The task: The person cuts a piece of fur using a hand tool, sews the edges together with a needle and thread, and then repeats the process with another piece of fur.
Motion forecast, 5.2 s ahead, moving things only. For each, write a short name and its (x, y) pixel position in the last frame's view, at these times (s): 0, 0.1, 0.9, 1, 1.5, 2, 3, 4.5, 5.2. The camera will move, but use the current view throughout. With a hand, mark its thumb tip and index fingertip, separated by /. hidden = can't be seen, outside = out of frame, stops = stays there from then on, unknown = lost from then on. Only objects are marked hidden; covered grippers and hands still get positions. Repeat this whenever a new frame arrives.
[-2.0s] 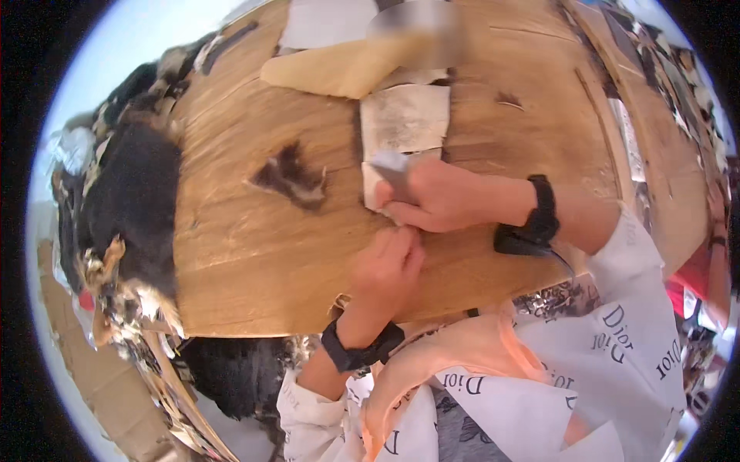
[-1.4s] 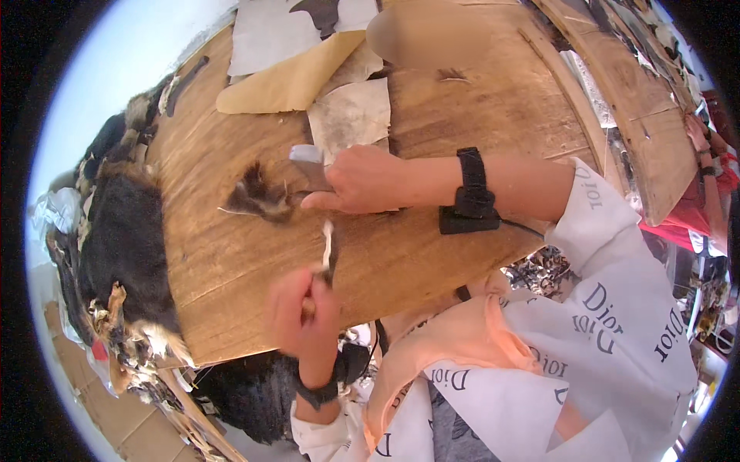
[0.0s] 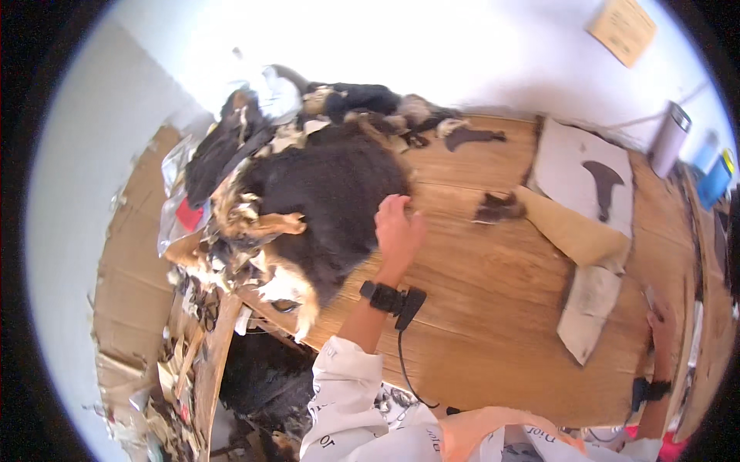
gray fan-bladed fur knife: (652, 303) (655, 304) (657, 327) stops
large black and tan pelt: (318, 208) (319, 203) (320, 213) (322, 220) (390, 198) (401, 205) (407, 219) (459, 271) (483, 277)
left hand: (418, 215)/(406, 198) (360, 229)/(341, 212) (224, 211)/(234, 203) (231, 207)/(243, 194) (404, 201)/(421, 193) (415, 221)/(424, 214) (469, 249)/(476, 248) (505, 318)/(491, 309) (544, 323)/(536, 312)
right hand: (652, 319)/(656, 300) (654, 317)/(658, 301) (607, 302)/(609, 290) (589, 297)/(590, 284) (436, 311)/(452, 275) (471, 278)/(486, 263) (512, 274)/(519, 277) (548, 389)/(546, 386) (581, 382)/(585, 385)

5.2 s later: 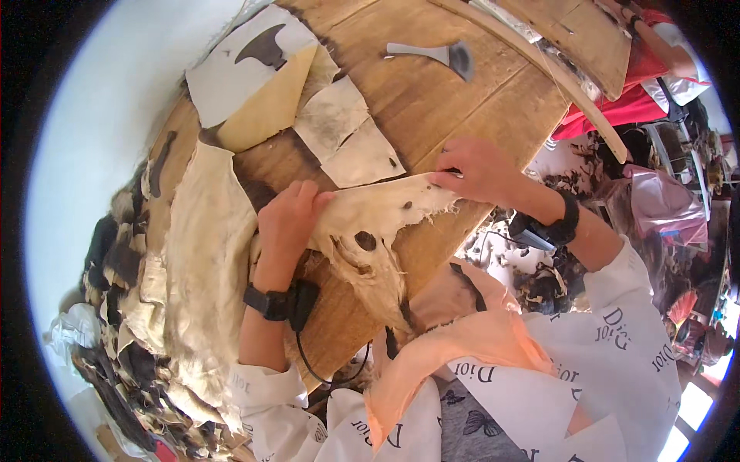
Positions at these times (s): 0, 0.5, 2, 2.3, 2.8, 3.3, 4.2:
large black and tan pelt: (225, 254) (243, 225) (221, 222) (223, 230) (231, 242) (231, 242) (217, 257)
white paper pattern with tan underside: (254, 87) (259, 78) (295, 103) (300, 103) (304, 106) (255, 88) (255, 88)
left hand: (330, 195)/(311, 200) (240, 122)/(236, 119) (393, 157)/(396, 139) (358, 181)/(366, 163) (367, 239)/(376, 220) (272, 159)/(264, 148) (361, 197)/(359, 182)
right hand: (434, 180)/(445, 174) (436, 171)/(447, 163) (428, 180)/(440, 171) (428, 179)/(439, 169) (464, 111)/(468, 104) (412, 144)/(413, 136) (384, 192)/(382, 177)

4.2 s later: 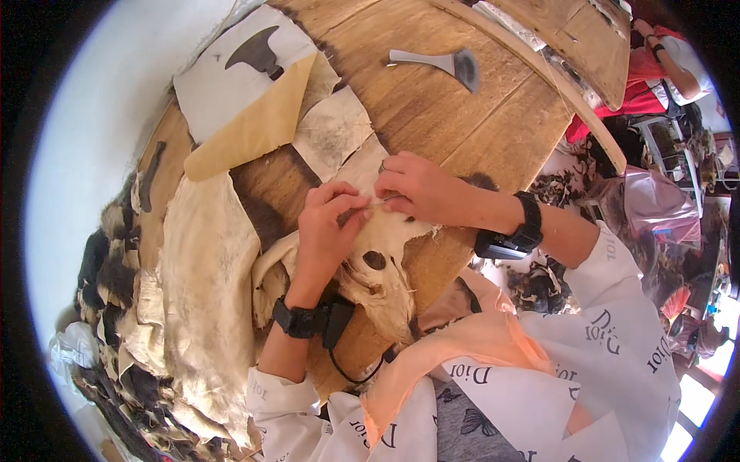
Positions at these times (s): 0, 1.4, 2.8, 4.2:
large black and tan pelt: (217, 283) (217, 260) (212, 284) (212, 286)
needle with white thread: hidden (524, 34) (373, 199) (359, 194)
right hand: (388, 210)/(386, 196) (525, 36)/(522, 35) (379, 192)/(378, 179) (380, 213)/(376, 208)

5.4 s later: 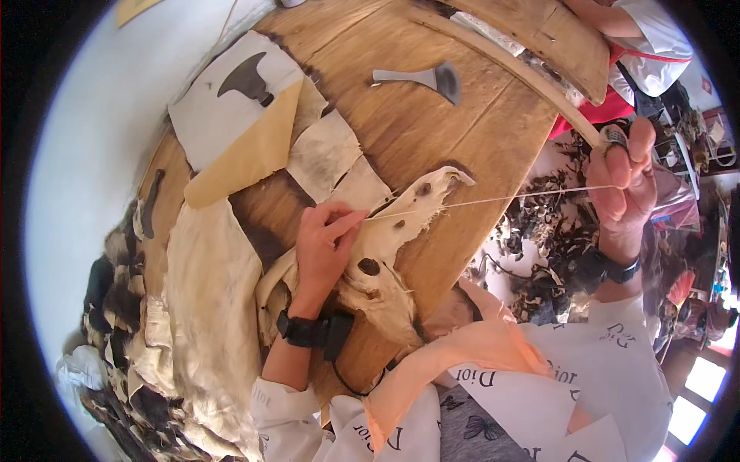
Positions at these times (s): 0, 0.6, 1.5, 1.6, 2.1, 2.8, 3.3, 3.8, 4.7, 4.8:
needle with white thread: (497, 199) (382, 262) (422, 232) (473, 256) (396, 247) (486, 238) (400, 253) (489, 228) (556, 82) (530, 58)
left hand: (353, 226)/(361, 213) (393, 255)/(397, 236) (350, 221)/(349, 218) (354, 218)/(354, 215) (358, 235)/(360, 217) (344, 213)/(346, 204) (346, 226)/(346, 214) (354, 218)/(351, 211) (375, 234)/(366, 203) (388, 252)/(364, 205)
right hand: (642, 167)/(633, 153) (375, 244)/(374, 241) (478, 249)/(470, 245) (552, 279)/(552, 282) (412, 251)/(412, 248) (600, 266)/(600, 267) (417, 265)/(415, 259) (614, 239)/(611, 243) (560, 86)/(556, 85) (534, 63)/(529, 61)

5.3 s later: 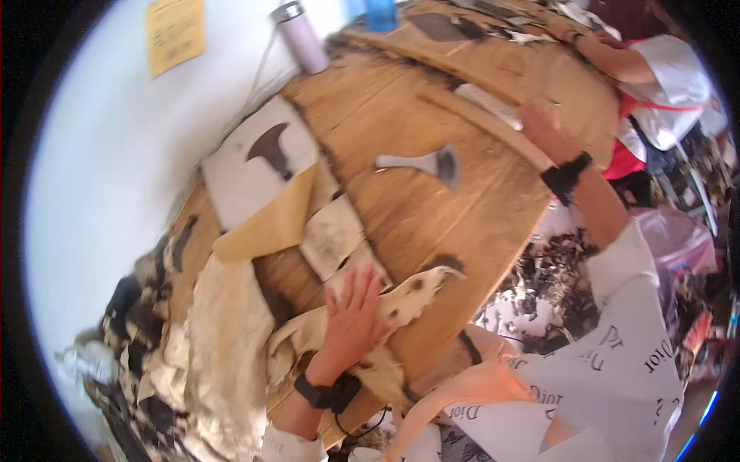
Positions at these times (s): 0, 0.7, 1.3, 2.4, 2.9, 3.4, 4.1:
gray fan-bladed fur knife: (423, 164) (417, 166) (440, 168) (370, 291) (365, 293) (357, 295) (369, 303)
large black and tan pelt: (231, 346) (231, 346) (231, 346) (232, 354) (232, 356) (237, 362) (243, 377)
white paper pattern with tan underside: (264, 185) (266, 193) (307, 215) stops
left hand: (391, 320)/(375, 281) (218, 252)/(221, 251) (380, 333)/(384, 322) (331, 310)/(328, 304) (334, 307)/(336, 304) (327, 322)/(335, 320) (306, 366)/(308, 360)
right hand: (525, 118)/(526, 118) (422, 177)/(416, 159) (439, 170)/(431, 153) (361, 292)/(353, 289) (355, 301)/(351, 296) (347, 298)/(345, 289) (357, 307)/(353, 307)

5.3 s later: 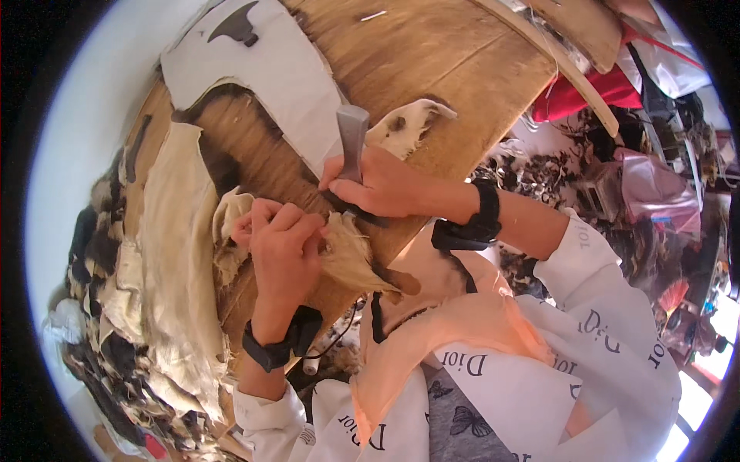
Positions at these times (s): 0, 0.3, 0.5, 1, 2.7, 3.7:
gray fan-bladed fur knife: (351, 159) (362, 166) (361, 173) (418, 55) (329, 162) (276, 115)
large black and tan pelt: (183, 254) (178, 252) (181, 250) (160, 231) (163, 215) (163, 215)
pointed cream fur offcut: hidden hidden hidden (407, 128) (401, 150) (431, 31)
left hand: (318, 232)/(320, 228) (312, 253)/(313, 248) (298, 269)/(298, 263) (152, 263)/(148, 255) (356, 143)/(361, 151) (349, 127)/(334, 132)
right hand: (338, 187)/(335, 187) (351, 198)/(345, 200) (356, 202)/(348, 206) (416, 72)/(411, 64) (387, 149)/(386, 146) (316, 136)/(301, 100)

